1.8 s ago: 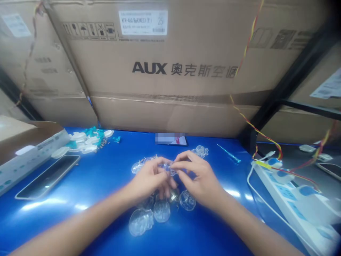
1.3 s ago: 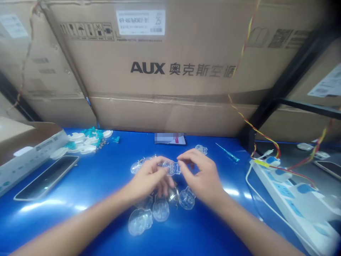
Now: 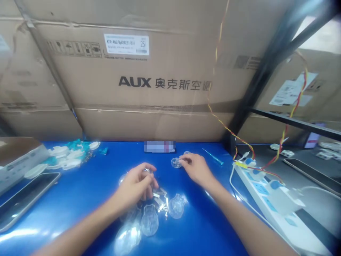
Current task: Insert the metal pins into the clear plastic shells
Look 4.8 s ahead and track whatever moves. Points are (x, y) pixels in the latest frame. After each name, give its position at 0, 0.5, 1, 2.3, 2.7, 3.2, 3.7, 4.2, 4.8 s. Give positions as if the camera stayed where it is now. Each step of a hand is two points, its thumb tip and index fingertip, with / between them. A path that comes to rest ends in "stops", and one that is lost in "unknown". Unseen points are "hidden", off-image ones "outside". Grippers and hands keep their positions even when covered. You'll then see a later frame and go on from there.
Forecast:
clear plastic shell: hidden (142, 173) (142, 175) (137, 165) (138, 165) (146, 170) (151, 173) (152, 175) (152, 176)
small metal pin: hidden hidden hidden (165, 192) (169, 190) (168, 183) (167, 177) (168, 176) (168, 172)
left hand: (155, 174)/(156, 172) (141, 165)/(143, 163) (143, 176)/(137, 171) (139, 167)/(137, 157) (142, 168)/(143, 162) (148, 173)/(148, 168) (156, 176)/(155, 173) (156, 177)/(156, 174) (156, 177)/(156, 171)
right hand: (181, 161)/(178, 162) (178, 161)/(176, 164) (163, 190)/(165, 188) (172, 192)/(174, 192) (171, 184)/(173, 189) (169, 180)/(169, 180) (170, 176)/(170, 177) (172, 174)/(170, 176) (170, 169)/(169, 171)

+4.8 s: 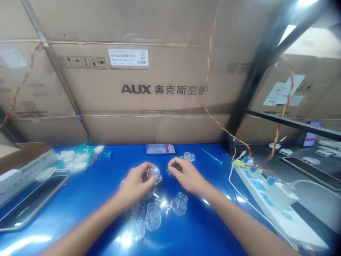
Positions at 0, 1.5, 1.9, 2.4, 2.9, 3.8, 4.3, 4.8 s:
clear plastic shell: (154, 175) (156, 177) (155, 176) (155, 176) (157, 173) (149, 165) (157, 174) (157, 175)
small metal pin: (168, 171) (162, 176) hidden hidden hidden hidden hidden hidden
left hand: (157, 175)/(158, 171) (160, 181)/(160, 173) (160, 180)/(160, 173) (159, 181)/(162, 173) (162, 178)/(160, 169) (151, 164)/(149, 162) (160, 176)/(160, 173) (160, 177)/(160, 174)
right hand: (170, 168)/(169, 171) (163, 174)/(163, 180) (163, 174)/(163, 181) (161, 178)/(160, 183) (166, 171)/(163, 174) (171, 170)/(171, 174) (167, 171)/(170, 174) (162, 173)/(166, 176)

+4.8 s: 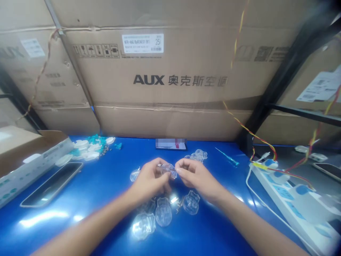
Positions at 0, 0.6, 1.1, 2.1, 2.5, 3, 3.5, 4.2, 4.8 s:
clear plastic shell: (169, 171) (168, 171) (169, 171) (162, 161) (161, 160) (160, 160) (161, 160) (171, 172) (173, 170)
small metal pin: hidden hidden hidden hidden hidden hidden (174, 187) (177, 166) (178, 168)
left hand: (171, 173)/(171, 170) (172, 174)/(172, 170) (173, 173)/(173, 169) (167, 161)/(164, 157) (167, 162)/(163, 157) (166, 161)/(161, 156) (167, 162)/(162, 157) (175, 178)/(176, 170) (179, 176)/(175, 172)
right hand: (175, 169)/(179, 173) (175, 170)/(176, 174) (175, 169)/(176, 171) (171, 191)/(172, 194) (173, 184)/(171, 188) (177, 185)/(175, 185) (177, 180)/(177, 185) (183, 169)/(180, 173) (183, 176)/(176, 170)

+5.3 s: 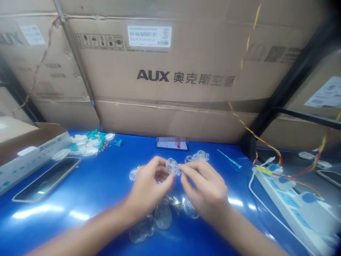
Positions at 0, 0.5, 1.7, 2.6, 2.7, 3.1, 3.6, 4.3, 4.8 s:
clear plastic shell: (173, 167) (164, 158) (165, 159) (171, 164) (171, 163) (171, 164) stops
small metal pin: (179, 166) (179, 177) hidden hidden hidden hidden hidden hidden hidden
small metal pin: hidden hidden (175, 184) (175, 171) (175, 170) (175, 169) (176, 170) (174, 171) hidden
left hand: (176, 175)/(172, 169) (169, 163)/(161, 158) (169, 164)/(162, 159) (175, 170)/(169, 164) (175, 169)/(169, 164) (175, 169)/(170, 165) (176, 171)/(170, 166) (178, 173)/(172, 169) (176, 171)/(170, 166)
right hand: (186, 174)/(177, 168) (183, 172)/(181, 174) (183, 189)/(182, 192) (179, 173)/(178, 172) (178, 172)/(178, 172) (179, 171)/(182, 173) (178, 171)/(182, 172) (177, 171)/(180, 172) (180, 164)/(178, 169)

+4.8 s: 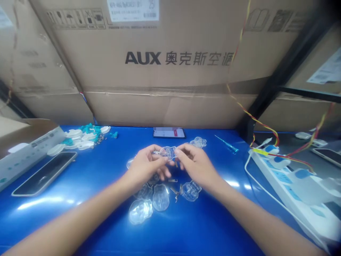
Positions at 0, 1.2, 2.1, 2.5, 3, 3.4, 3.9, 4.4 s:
clear plastic shell: (168, 153) (187, 150) (205, 152) (207, 153) stops
clear plastic shell: (131, 164) (131, 164) (131, 164) (131, 164) (134, 166) (132, 169) (145, 149) (173, 171)
small metal pin: hidden hidden hidden hidden hidden hidden (185, 154) (174, 153)
left hand: (172, 157)/(166, 153) (161, 149)/(160, 148) (162, 151)/(161, 153) (153, 148)/(152, 145) (139, 164)/(139, 154) (137, 172)/(133, 163) (151, 149)/(144, 151) (170, 161)/(169, 160)
right hand: (176, 150)/(175, 155) (194, 149)/(193, 154) (212, 151)/(209, 153) (190, 157)/(187, 154) (178, 162)/(178, 165) (181, 158)/(176, 162) (185, 148)/(182, 153) (180, 152)/(176, 154)

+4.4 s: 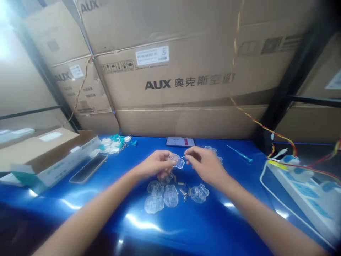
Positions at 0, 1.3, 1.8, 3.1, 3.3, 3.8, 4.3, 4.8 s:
left hand: (179, 163)/(178, 163) (181, 164)/(177, 163) (178, 159)/(176, 159) (177, 156)/(179, 159) (178, 157)/(179, 159) (178, 156)/(179, 159) (179, 157)/(180, 159) (180, 160)/(181, 160)
right hand: (188, 156)/(185, 158) (181, 162)/(177, 162) (184, 160)/(180, 160) (183, 162)/(178, 162) (183, 161)/(178, 162) (183, 161)/(179, 163) (183, 161)/(179, 163) (182, 163)/(177, 166)

